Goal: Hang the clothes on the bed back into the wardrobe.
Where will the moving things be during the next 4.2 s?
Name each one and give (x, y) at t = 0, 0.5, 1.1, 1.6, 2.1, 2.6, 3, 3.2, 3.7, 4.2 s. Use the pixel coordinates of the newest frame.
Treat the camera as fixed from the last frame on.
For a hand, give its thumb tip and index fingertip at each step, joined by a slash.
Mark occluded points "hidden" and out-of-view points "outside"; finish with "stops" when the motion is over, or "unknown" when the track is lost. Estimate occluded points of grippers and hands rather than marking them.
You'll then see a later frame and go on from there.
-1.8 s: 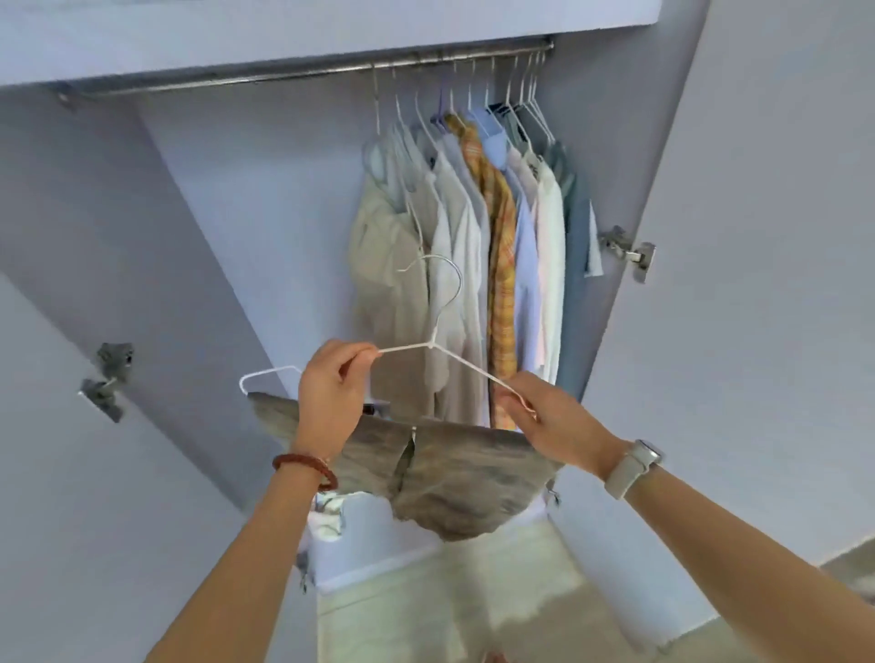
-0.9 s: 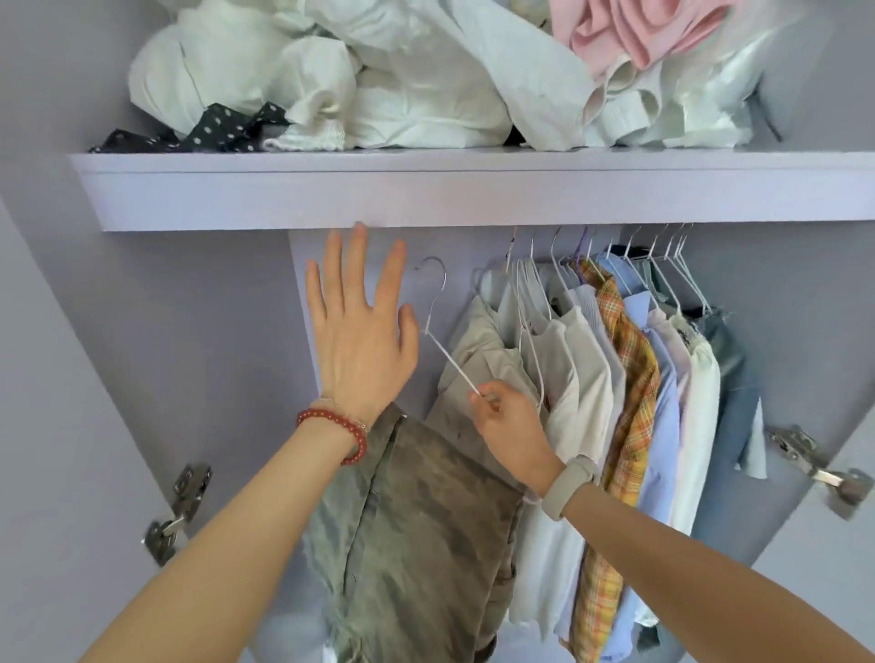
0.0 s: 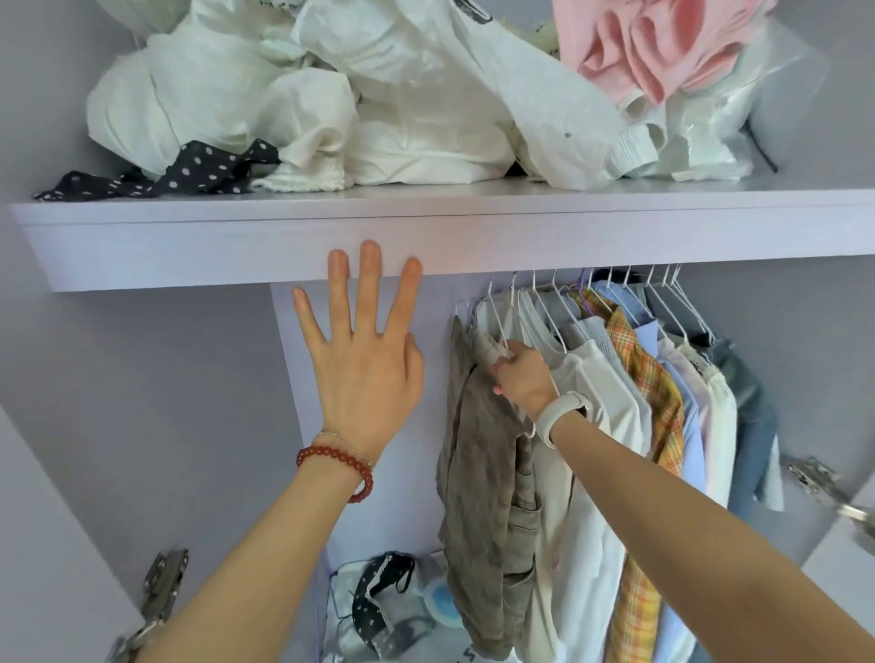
olive camouflage shorts on white hanger: (485, 492) (459, 443) stops
left hand: (399, 328)/(406, 253) (542, 519)/(543, 467) outside unknown
right hand: (502, 362)/(498, 349) (677, 537)/(678, 505) unknown

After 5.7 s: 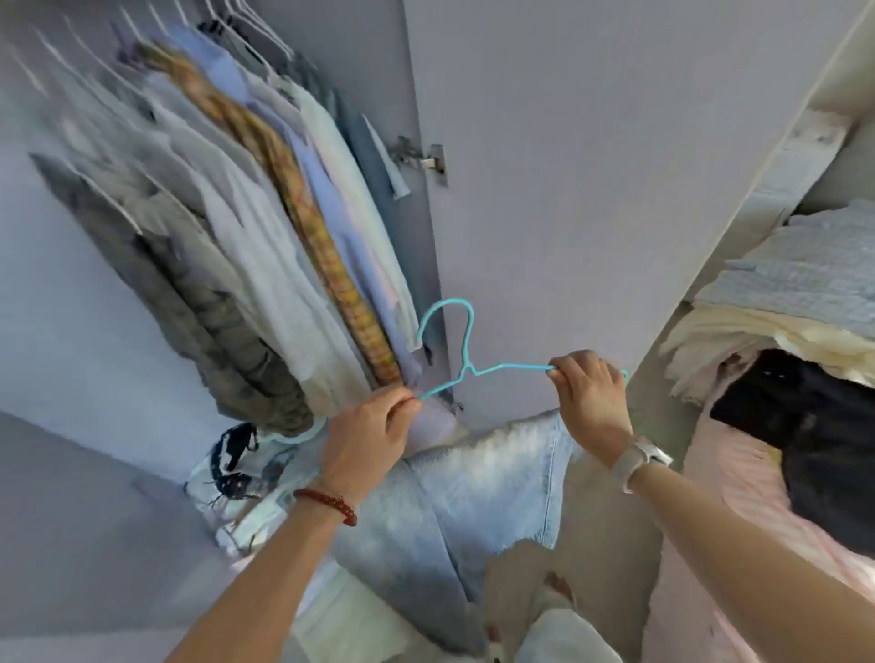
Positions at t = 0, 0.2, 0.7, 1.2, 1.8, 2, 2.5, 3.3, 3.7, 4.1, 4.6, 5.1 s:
denim shorts on teal hanger: (451, 513) (341, 491) (141, 454) (61, 398) (61, 309) (80, 312) outside stops
black shorts on pink hanger: (845, 522) (845, 522) (845, 522) (845, 522) (845, 522) (845, 522) (845, 522) (845, 522) (845, 522) (863, 486) outside outside
left hand: (412, 397)/(411, 403) (289, 409)/(289, 415) outside outside outside outside (102, 301)/(62, 257) (738, 413)/(752, 391) outside outside outside outside
right hand: (551, 367)/(553, 369) (446, 352)/(454, 355) (173, 292)/(172, 295) outside outside outside (220, 246)/(202, 216) (869, 504)/(868, 486) outside outside outside outside

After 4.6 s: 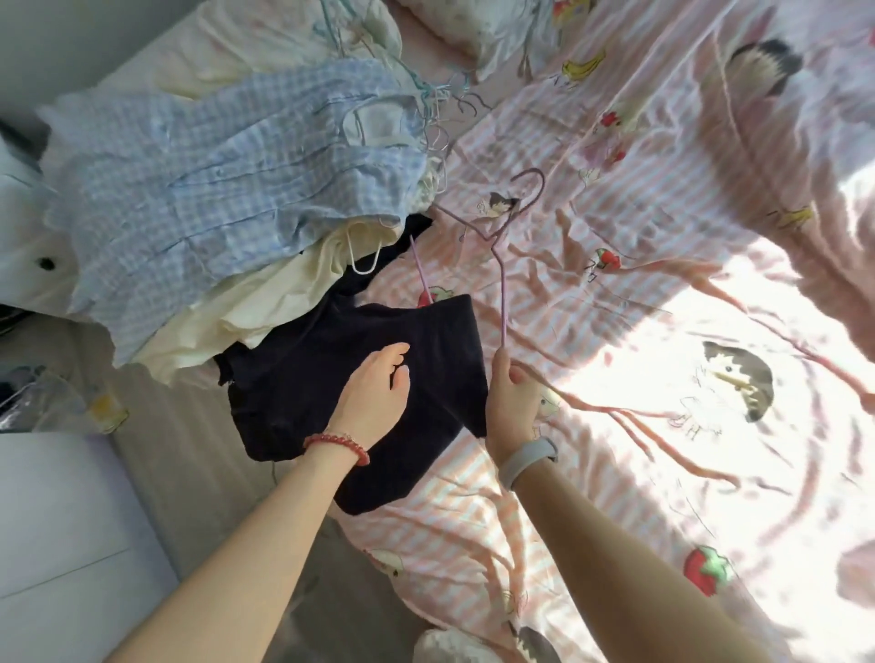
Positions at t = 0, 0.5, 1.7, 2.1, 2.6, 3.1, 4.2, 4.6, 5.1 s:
black shorts on pink hanger: (383, 390) (398, 405) (261, 428) (64, 632) outside outside outside hidden hidden
left hand: (402, 361)/(407, 338) (454, 293)/(454, 275) outside/(15, 537) outside unknown
right hand: (499, 352)/(505, 391) (526, 396)/(531, 442) (279, 403)/(289, 353) outside outside outside unknown

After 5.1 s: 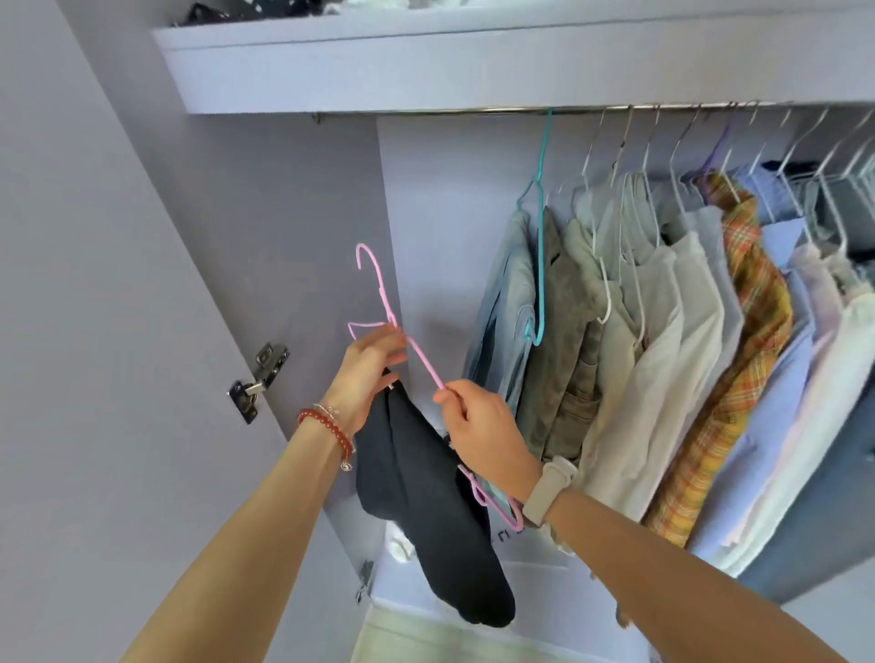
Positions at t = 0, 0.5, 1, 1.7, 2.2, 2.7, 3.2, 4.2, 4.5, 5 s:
black shorts on pink hanger: (431, 506) (391, 324) (412, 290) (430, 327) stops
left hand: (405, 332)/(415, 330) (405, 167)/(403, 90) (422, 164)/(410, 75) (515, 341)/(532, 300) outside unknown
right hand: (445, 388)/(435, 394) (490, 243)/(476, 249) (509, 233)/(502, 251) (609, 383)/(618, 348) outside unknown

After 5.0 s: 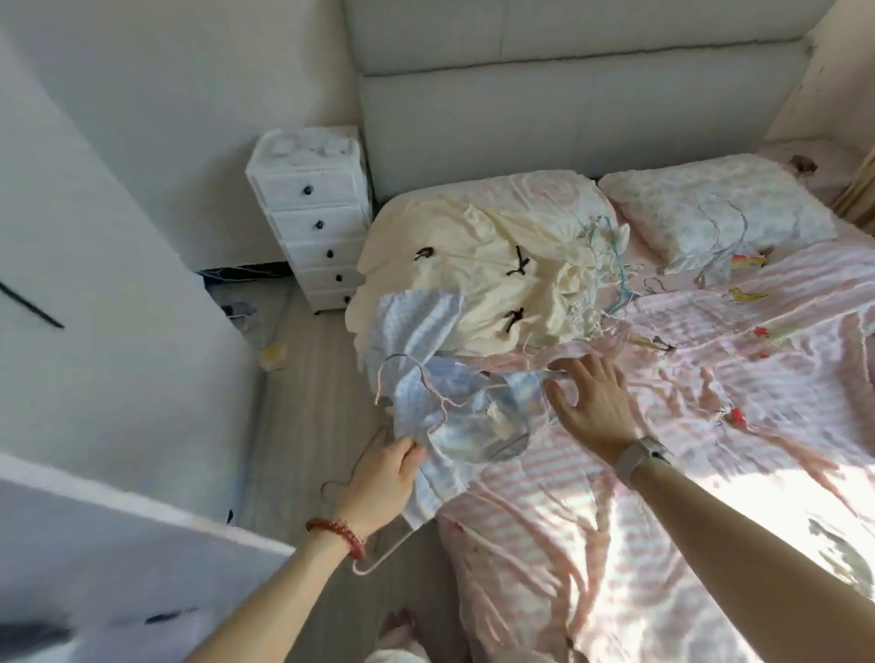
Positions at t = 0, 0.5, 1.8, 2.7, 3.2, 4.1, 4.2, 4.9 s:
blue gingham dress on hanger: (444, 410) outside hidden hidden hidden hidden hidden hidden
left hand: (417, 445)/(411, 472) outside unknown
right hand: (549, 379)/(550, 371) (295, 631)/(320, 618) unknown

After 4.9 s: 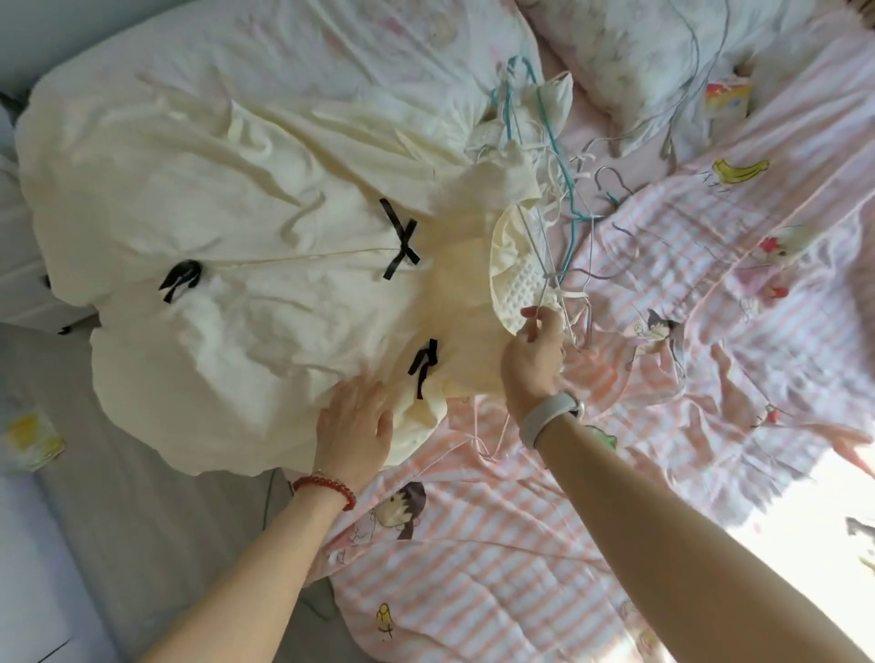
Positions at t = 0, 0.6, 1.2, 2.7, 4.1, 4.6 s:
cream top with black bows on hanger: (294, 287) (343, 436) outside hidden hidden hidden
left hand: (385, 406)/(379, 376) (435, 421)/(434, 362) outside unknown
right hand: (534, 329)/(522, 312) (684, 544)/(657, 540) outside unknown

